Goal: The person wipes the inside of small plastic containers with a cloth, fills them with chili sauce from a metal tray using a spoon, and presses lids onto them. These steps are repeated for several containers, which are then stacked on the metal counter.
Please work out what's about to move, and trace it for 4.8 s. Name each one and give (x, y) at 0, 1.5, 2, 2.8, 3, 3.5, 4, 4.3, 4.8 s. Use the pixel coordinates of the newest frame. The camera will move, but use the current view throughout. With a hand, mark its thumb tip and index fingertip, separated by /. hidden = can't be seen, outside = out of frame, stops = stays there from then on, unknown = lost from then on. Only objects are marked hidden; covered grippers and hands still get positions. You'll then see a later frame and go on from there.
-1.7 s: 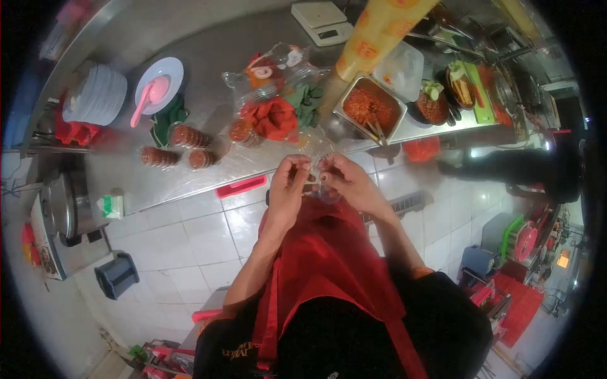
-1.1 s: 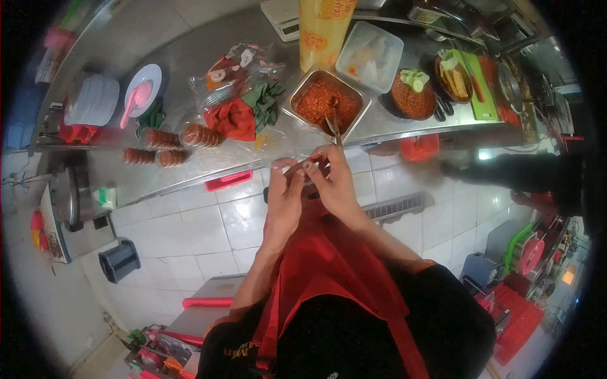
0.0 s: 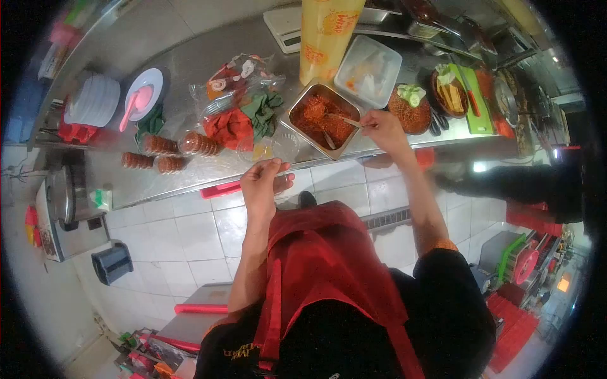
small clear plastic sauce cup: (285, 147) (292, 126) (306, 120) (298, 130) (311, 130) (320, 132) (311, 130) (312, 129) (323, 127)
small clear plastic sauce cup: (254, 152) (261, 129) (273, 122) (267, 128) (281, 125) (295, 122) (283, 127) (284, 126) (297, 119)
metal spoon: (343, 118) (347, 116) (332, 124) (342, 113) (353, 106) (320, 126) (336, 117) (356, 110) (326, 121)
left hand: (276, 158)/(278, 160) (284, 133)/(286, 135) (298, 127)/(302, 131) (289, 138)/(292, 140) (301, 136)/(304, 139) (311, 135)/(315, 138) (302, 137)/(305, 141) (304, 134)/(306, 138) (314, 131)/(318, 135)
right hand: (365, 127)/(364, 118) (368, 121)/(367, 116) (372, 141)/(365, 133) (367, 121)/(364, 116) (382, 123)/(378, 118) (357, 137)/(350, 131) (357, 119)/(355, 116) (377, 119)/(376, 114) (360, 130)/(358, 127)

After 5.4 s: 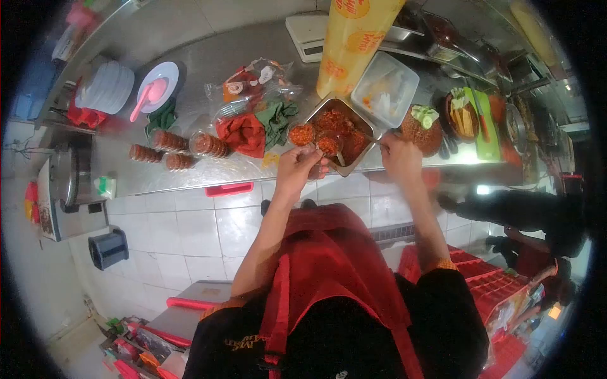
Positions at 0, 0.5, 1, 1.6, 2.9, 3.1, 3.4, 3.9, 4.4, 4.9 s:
small clear plastic sauce cup: (327, 145) (317, 141) (319, 135) (253, 187) (235, 162) (239, 162) (240, 162) (240, 164) (241, 166) (247, 166)
small clear plastic sauce cup: (302, 135) (289, 134) (289, 128) (226, 185) (196, 163) stops
left hand: (318, 148)/(319, 151) (308, 146)/(309, 149) (309, 142)/(311, 147) (245, 193)/(248, 194) (197, 177)/(209, 175) (201, 189)/(213, 183) (218, 192)/(223, 184) (230, 176)/(230, 175) (234, 169)/(237, 171) (238, 169)/(238, 170)
right hand: (386, 143)/(385, 140) (392, 145)/(391, 141) (390, 151)/(388, 147) (285, 171)/(275, 162) (242, 171)/(236, 149) (245, 172)/(238, 151) (247, 170)/(239, 149) (246, 171)/(236, 153) (246, 169)/(244, 153) (253, 160)/(252, 154)

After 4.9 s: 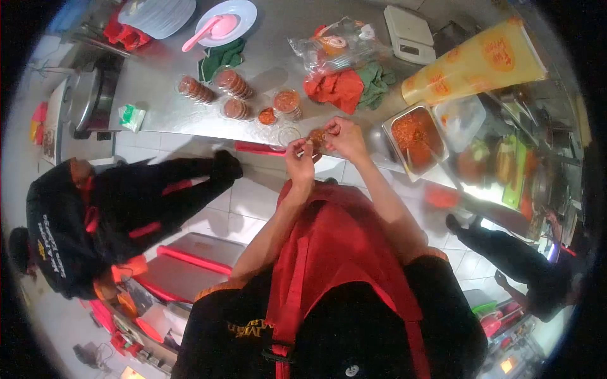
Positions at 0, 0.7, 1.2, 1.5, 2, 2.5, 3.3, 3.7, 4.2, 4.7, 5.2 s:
small clear plastic sauce cup: (318, 138) (320, 124) (320, 124) (320, 124) (320, 124) (320, 124) (320, 124) (318, 124) (273, 142) (224, 109) (225, 107)
small clear plastic sauce cup: (267, 117) (267, 117) (267, 117) (267, 130) (268, 135) (265, 132) (269, 133) (274, 136) (266, 149) (219, 116) (225, 110)
left hand: (307, 138)/(305, 138) (285, 140)/(278, 147) (264, 156)/(264, 147) (259, 147)/(261, 141) (259, 126)/(256, 124) (261, 135)/(258, 125) (260, 125)/(260, 125) (263, 133)/(262, 136) (265, 138)/(269, 139) (211, 115)/(217, 114) (209, 114)/(209, 113)
right hand: (326, 134)/(326, 127) (331, 120)/(334, 112) (280, 135)/(285, 130) (277, 130)/(280, 126) (277, 134)/(279, 132) (277, 131)/(280, 130) (277, 130)/(281, 130) (309, 126)/(316, 111) (273, 144)/(271, 123) (224, 123)/(216, 91) (236, 137)/(234, 108)

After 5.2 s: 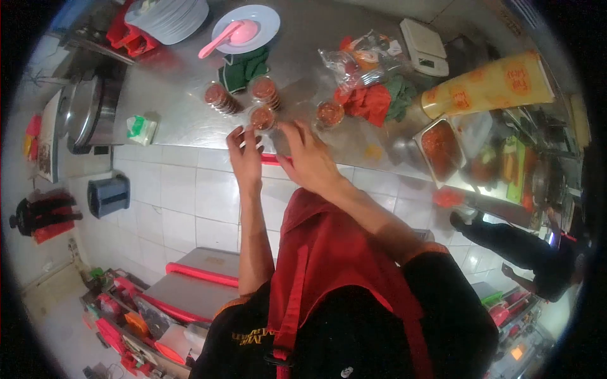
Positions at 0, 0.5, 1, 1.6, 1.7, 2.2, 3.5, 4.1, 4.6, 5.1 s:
empty clear plastic cups: hidden hidden hidden hidden hidden hidden (435, 67) (428, 73) (422, 65) (429, 81)
left hand: (248, 127)/(244, 126) (328, 186)/(325, 176) (393, 97)/(387, 69) (378, 93)/(365, 67) (376, 90)/(361, 63) (376, 92)/(366, 66) (437, 65)/(433, 63) (408, 47)/(419, 55) (409, 60)/(425, 56) (410, 75)/(408, 76)
right hand: (285, 153)/(285, 122) (407, 61)/(416, 46) (395, 92)/(392, 87) (383, 75)/(381, 72) (382, 76)/(380, 75) (384, 77)/(383, 77) (435, 69)/(433, 59) (438, 80)/(440, 70) (435, 79)/(436, 76) (446, 79)/(442, 79)

